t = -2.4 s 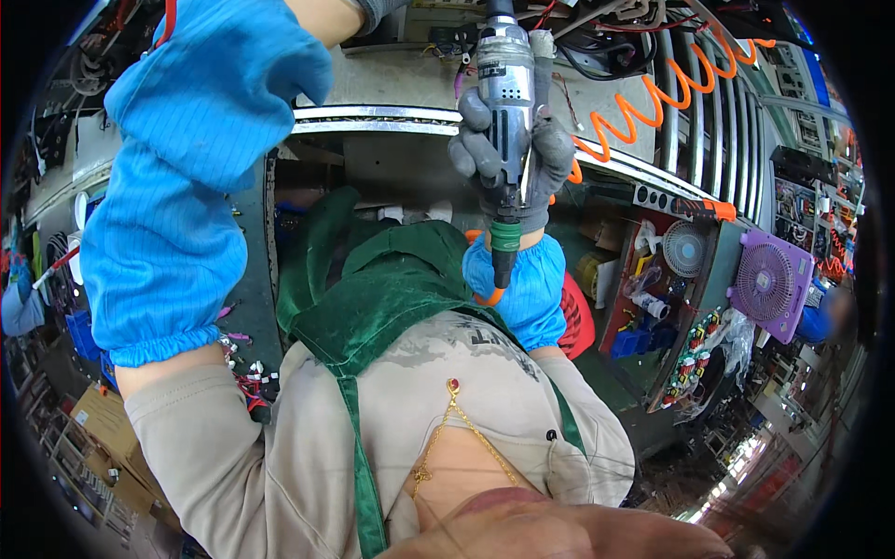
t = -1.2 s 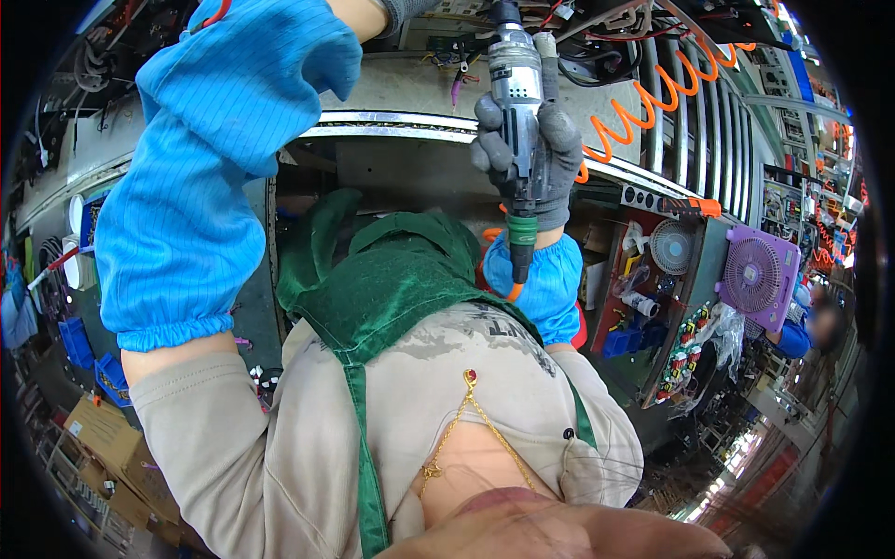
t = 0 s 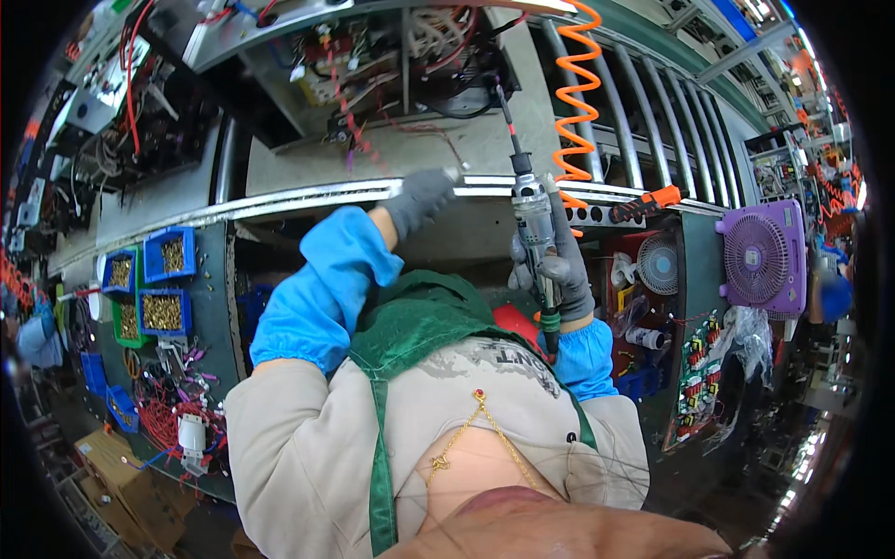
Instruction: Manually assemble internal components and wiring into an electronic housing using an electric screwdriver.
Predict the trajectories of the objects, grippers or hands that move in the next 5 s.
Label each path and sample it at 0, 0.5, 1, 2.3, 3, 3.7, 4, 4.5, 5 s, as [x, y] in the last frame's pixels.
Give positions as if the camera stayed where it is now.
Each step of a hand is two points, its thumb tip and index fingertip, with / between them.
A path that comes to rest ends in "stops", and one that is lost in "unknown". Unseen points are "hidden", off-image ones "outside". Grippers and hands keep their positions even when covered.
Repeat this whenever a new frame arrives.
silver power screwdriver: [536, 231] [551, 233] [551, 198] [606, 80] [581, 55] [572, 56] [550, 128] [546, 145] [534, 149]
left hand: [456, 175]/[461, 185] [496, 85]/[513, 104] [501, 57]/[511, 80] outside outside/[518, 10] [468, 19]/[480, 25] [445, 11]/[462, 16] [445, 8]/[463, 16] outside/[470, 9]
right hand: [547, 267]/[539, 189] [549, 278]/[553, 196] [558, 249]/[554, 168] [625, 133]/[601, 54] [575, 87]/[552, 26] [568, 62]/[546, 15] [551, 175]/[533, 104] [562, 199]/[531, 131] [541, 204]/[522, 134]

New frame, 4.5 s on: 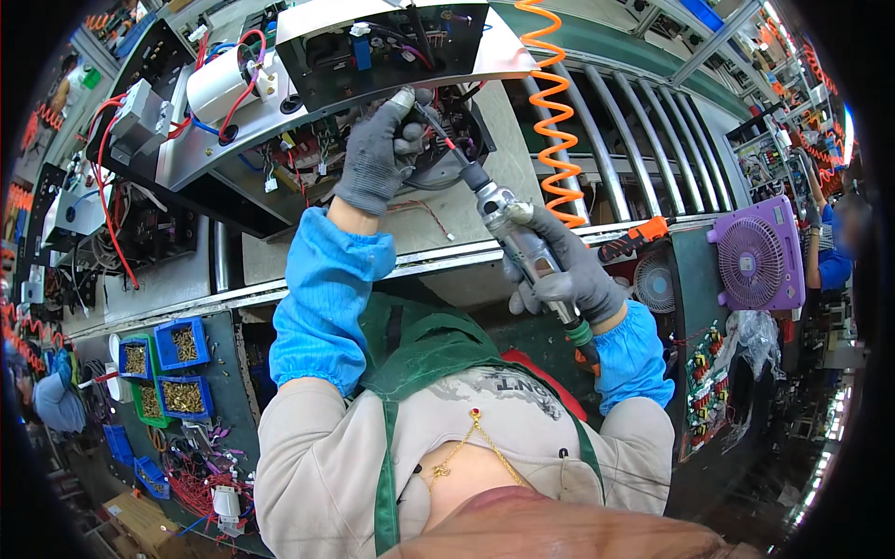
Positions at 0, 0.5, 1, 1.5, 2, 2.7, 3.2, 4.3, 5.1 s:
silver power screwdriver: [519, 240] [508, 242] [567, 236] [527, 213] [526, 189] [502, 163] [513, 169] [475, 282] [424, 299]
left hand: [402, 92]/[422, 96] [410, 84]/[427, 90] [450, 73]/[442, 63] [442, 69]/[436, 67] [437, 69]/[431, 71] [449, 76]/[433, 79] [451, 73]/[433, 76] [357, 236]/[364, 234] [340, 231]/[351, 236]
right hand: [537, 298]/[503, 224] [518, 300]/[496, 224] [561, 296]/[558, 215] [529, 265]/[514, 185] [542, 236]/[512, 161] [498, 214]/[486, 154] [516, 194]/[493, 126] [490, 304]/[472, 254] [441, 332]/[415, 269]

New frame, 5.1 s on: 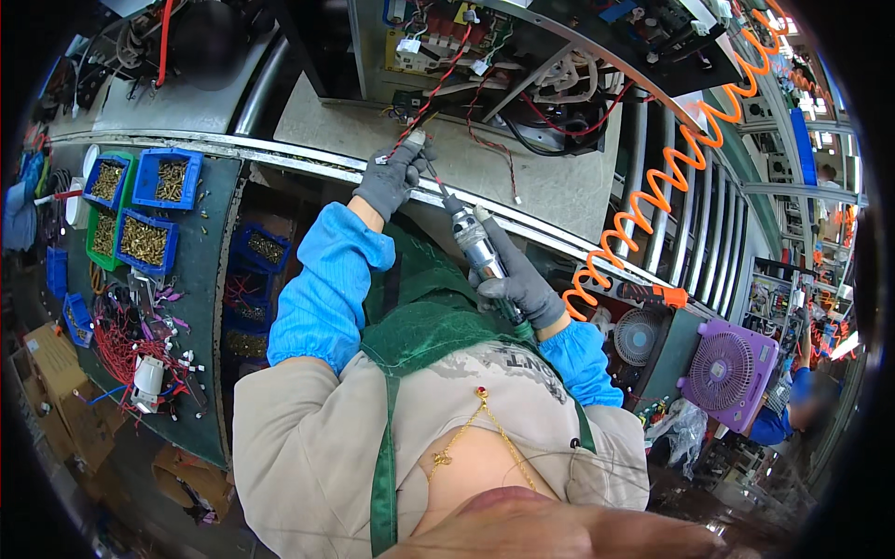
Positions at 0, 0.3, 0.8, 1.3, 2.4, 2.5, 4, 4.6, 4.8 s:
silver power screwdriver: [480, 253] [470, 246] [429, 247] [411, 282] [418, 263] [420, 262] [415, 244] [416, 234] [417, 230]
left hand: [415, 135]/[421, 145] [412, 136]/[417, 150] [385, 135]/[392, 154] [387, 161]/[390, 179] [393, 128]/[396, 112] [394, 119]/[396, 107] [405, 130]/[408, 130] [406, 127]/[411, 113] [407, 125]/[414, 112]
right hand: [486, 295]/[481, 217] [474, 291]/[474, 215] [429, 291]/[437, 218] [409, 325]/[420, 249] [411, 301]/[435, 231] [414, 303]/[436, 229] [399, 273]/[434, 212] [403, 260]/[434, 205] [407, 255]/[433, 200]

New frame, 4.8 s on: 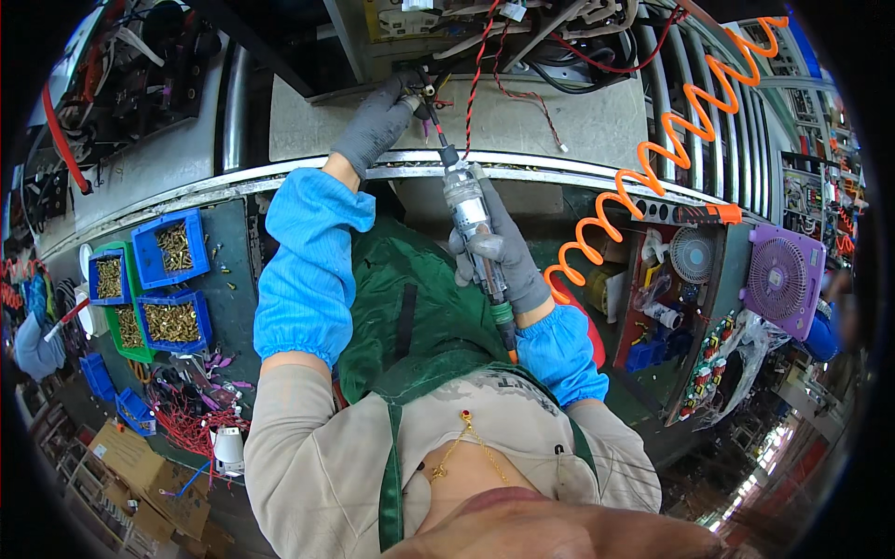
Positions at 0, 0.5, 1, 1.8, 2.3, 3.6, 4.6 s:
silver power screwdriver: [471, 215] [469, 224] [462, 186] [428, 153] [426, 153] [456, 215] [479, 236]
left hand: [417, 99]/[418, 82] [419, 107]/[420, 88] [399, 69]/[396, 52] [390, 52]/[384, 37] [391, 59]/[390, 34] [394, 129]/[399, 121] [418, 102]/[422, 115]
right hand: [473, 249]/[476, 175] [467, 260]/[477, 185] [464, 219]/[464, 144] [415, 188]/[438, 117] [414, 181]/[427, 127] [452, 253]/[458, 178] [481, 279]/[479, 196]

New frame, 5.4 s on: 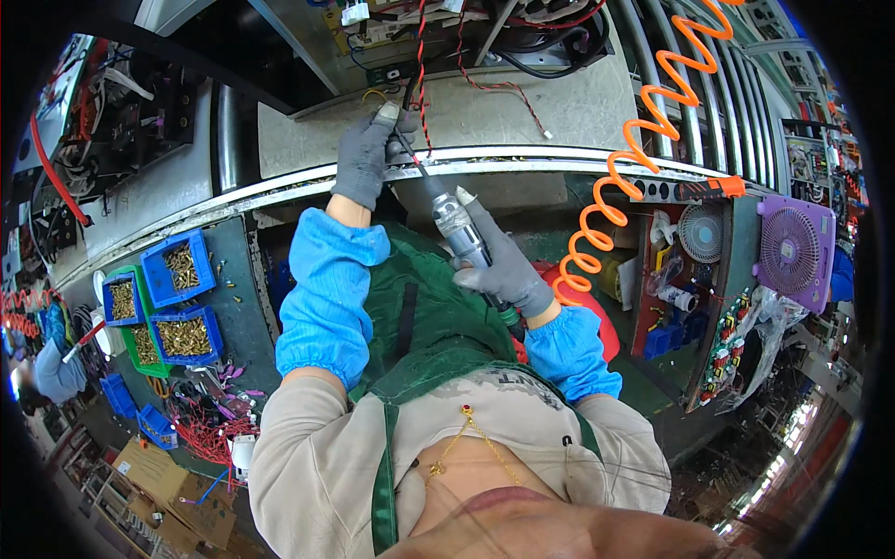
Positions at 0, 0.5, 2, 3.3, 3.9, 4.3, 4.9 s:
silver power screwdriver: [463, 238] [477, 223] [497, 243] [470, 208] [445, 166] [446, 159] [435, 148]
left hand: [391, 109]/[404, 116] [406, 118]/[386, 108] [383, 111]/[391, 76] [394, 91]/[391, 83] [375, 68]/[378, 46] [378, 67]/[378, 43] [395, 53]/[387, 46]
right hand: [466, 280]/[464, 196] [479, 266]/[481, 183] [499, 285]/[505, 201] [475, 255]/[473, 172] [446, 203]/[454, 135] [448, 194]/[454, 121] [426, 182]/[451, 114]

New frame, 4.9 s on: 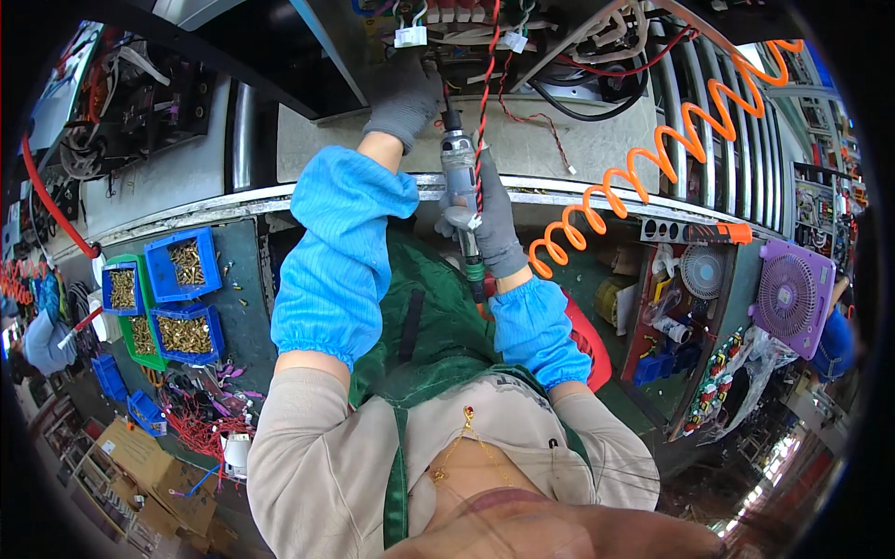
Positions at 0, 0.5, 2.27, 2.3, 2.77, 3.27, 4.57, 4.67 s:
silver power screwdriver: [460, 175] [512, 217] [564, 206] [556, 214] [518, 258] [500, 266] [508, 258] [507, 258]
left hand: [428, 68]/[419, 59] [421, 94]/[416, 80] [436, 138]/[451, 140] [435, 137]/[450, 136] [416, 128]/[422, 129] [402, 125]/[415, 128] [419, 105]/[418, 92] [426, 104]/[423, 95]
right hand: [449, 210]/[479, 140] [505, 243]/[525, 176] [583, 228]/[548, 168] [579, 240]/[545, 175] [526, 310]/[506, 222] [502, 316]/[487, 235] [509, 306]/[521, 215] [511, 308]/[520, 213]

